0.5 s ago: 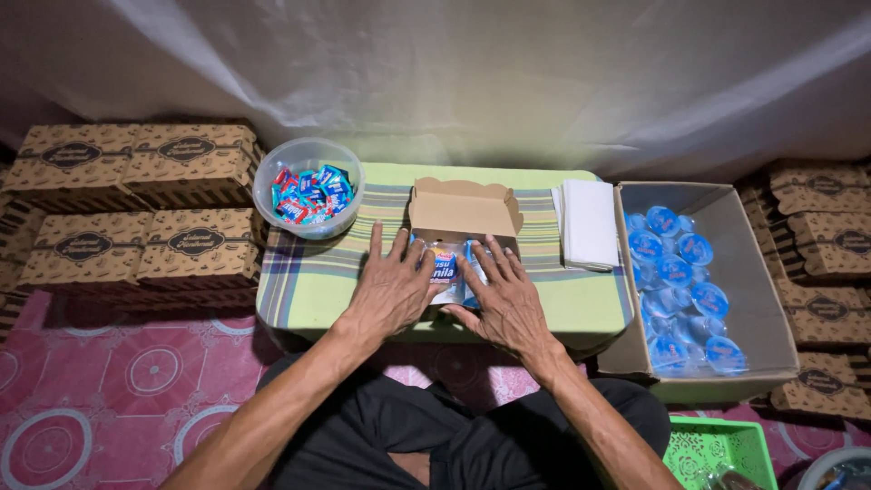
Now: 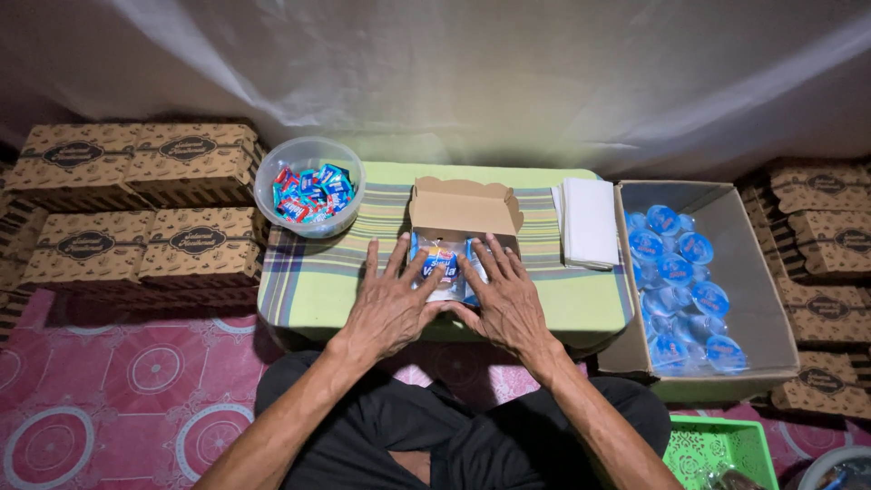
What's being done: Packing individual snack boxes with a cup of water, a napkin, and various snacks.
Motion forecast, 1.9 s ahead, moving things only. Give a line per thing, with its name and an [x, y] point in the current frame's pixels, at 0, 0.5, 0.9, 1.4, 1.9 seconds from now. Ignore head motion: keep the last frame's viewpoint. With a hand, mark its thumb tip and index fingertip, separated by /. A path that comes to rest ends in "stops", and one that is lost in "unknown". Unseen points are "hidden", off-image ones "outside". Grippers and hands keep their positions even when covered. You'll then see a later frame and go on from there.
left hand: [445, 300]/[440, 270] [441, 307]/[428, 275] [446, 309]/[431, 278] [450, 309]/[438, 271] [395, 254]/[388, 231]
right hand: [446, 301]/[460, 255] [447, 305]/[447, 265] [446, 305]/[450, 266] [451, 308]/[451, 268] [552, 379]/[565, 343]

